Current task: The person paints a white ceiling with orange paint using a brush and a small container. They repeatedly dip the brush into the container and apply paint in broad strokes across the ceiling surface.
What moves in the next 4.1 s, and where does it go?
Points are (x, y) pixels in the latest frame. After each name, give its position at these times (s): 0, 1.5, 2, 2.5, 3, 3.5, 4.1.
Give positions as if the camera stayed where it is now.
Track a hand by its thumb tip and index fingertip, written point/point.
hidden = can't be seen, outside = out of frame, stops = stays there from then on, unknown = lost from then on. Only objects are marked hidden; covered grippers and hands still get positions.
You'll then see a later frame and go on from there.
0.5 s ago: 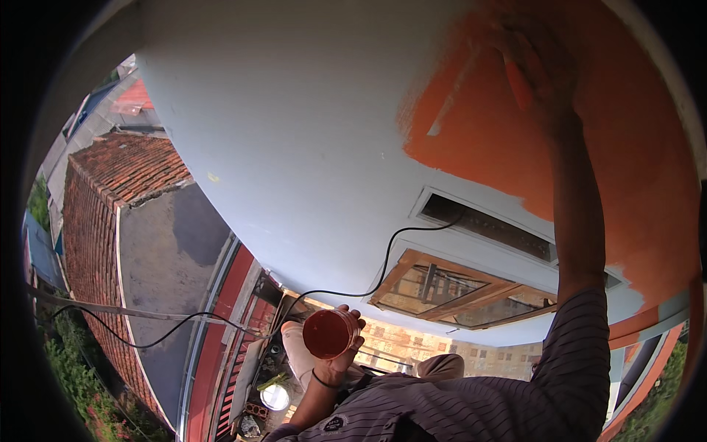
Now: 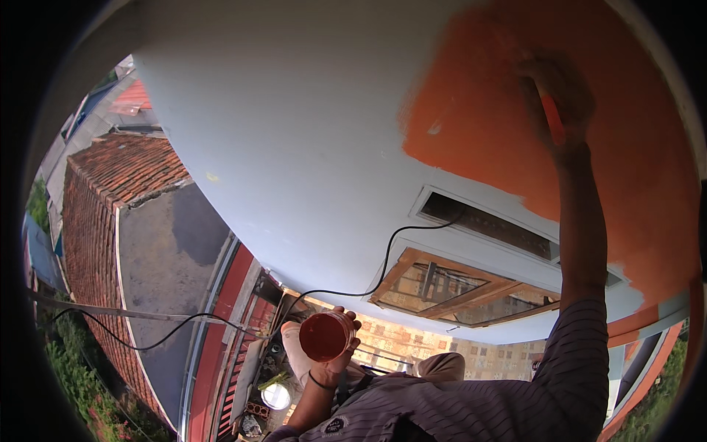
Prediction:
orange-handled paintbrush: (542, 97) (401, 85) (529, 10) outside (584, 46) outside (636, 129)
right hand: (505, 97)/(502, 93) (405, 77)/(399, 70) outside outside (551, 28)/(555, 18) outside (627, 116)/(628, 106)

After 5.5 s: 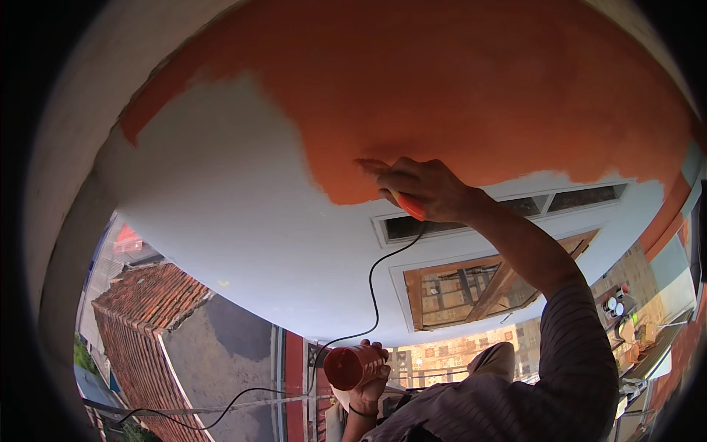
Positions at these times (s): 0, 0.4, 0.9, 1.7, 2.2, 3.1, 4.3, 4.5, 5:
orange-handled paintbrush: (394, 190) (371, 127) (326, 118) (273, 184) (271, 137) (328, 74) (348, 161) (433, 102) (433, 102)
small plastic paint container: (351, 367) (350, 369) (348, 368) (345, 376) (344, 376) (344, 379) (352, 369) (351, 370) (359, 361)
left hand: (341, 358)/(363, 344) (341, 361)/(361, 347) (340, 361)/(358, 346) (330, 368)/(347, 351) (331, 368)/(347, 350) (331, 373)/(347, 355) (340, 360)/(359, 345) (341, 360)/(360, 344) (352, 351)/(372, 338)
right hand: (396, 176)/(386, 168) (374, 117)/(364, 115) (333, 113)/(322, 107) (276, 188)/(275, 187) (274, 125)/(272, 124) (311, 87)/(306, 83) (342, 147)/(336, 143) (390, 105)/(392, 102) (390, 91)/(391, 93)

